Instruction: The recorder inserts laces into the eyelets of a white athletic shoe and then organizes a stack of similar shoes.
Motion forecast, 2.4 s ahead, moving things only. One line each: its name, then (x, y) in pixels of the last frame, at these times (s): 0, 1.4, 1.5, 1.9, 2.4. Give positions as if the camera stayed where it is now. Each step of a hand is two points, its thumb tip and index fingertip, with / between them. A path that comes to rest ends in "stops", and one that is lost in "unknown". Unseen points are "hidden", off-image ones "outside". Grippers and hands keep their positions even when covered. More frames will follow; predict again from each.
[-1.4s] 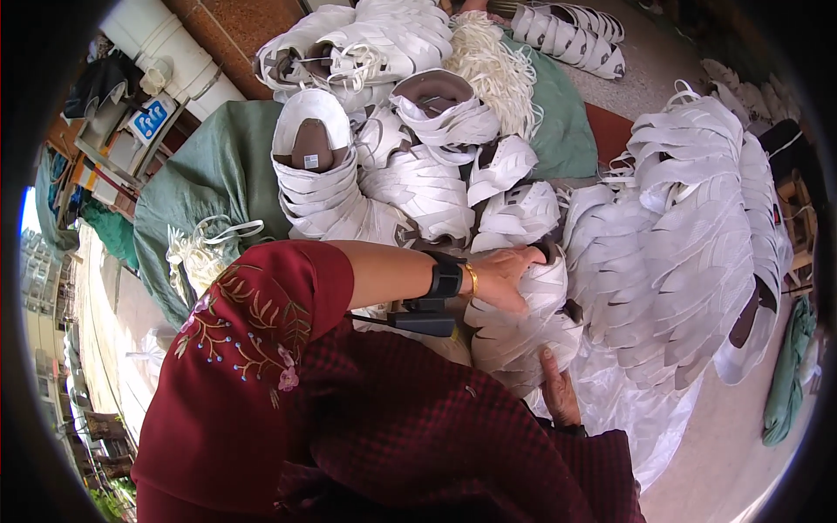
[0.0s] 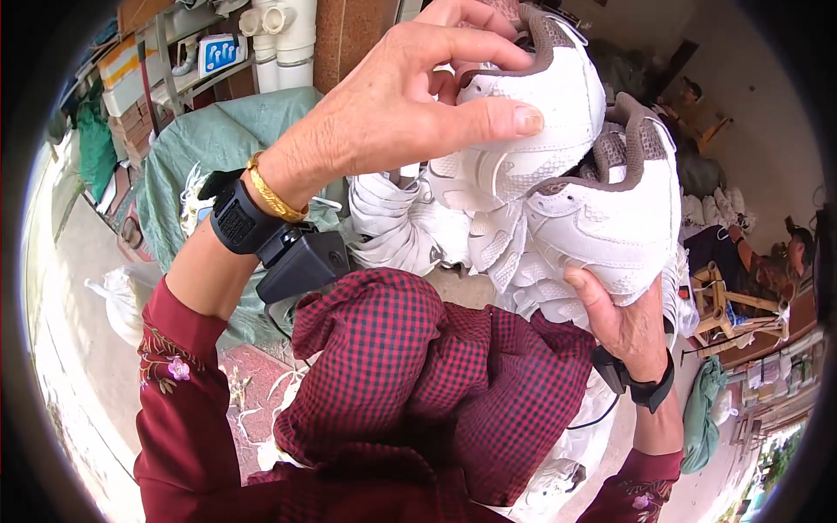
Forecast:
stack of white shoe uppers: (562, 177) (361, 370) (366, 378) (357, 362) (347, 386)
left hand: (510, 137)/(518, 76) (289, 337)/(268, 279) (282, 336)/(259, 291) (284, 364)/(274, 298) (276, 389)/(270, 283)
right hand: (563, 278)/(571, 244) (408, 474)/(399, 450) (410, 475)/(399, 452) (388, 441)/(394, 404) (372, 445)/(383, 393)

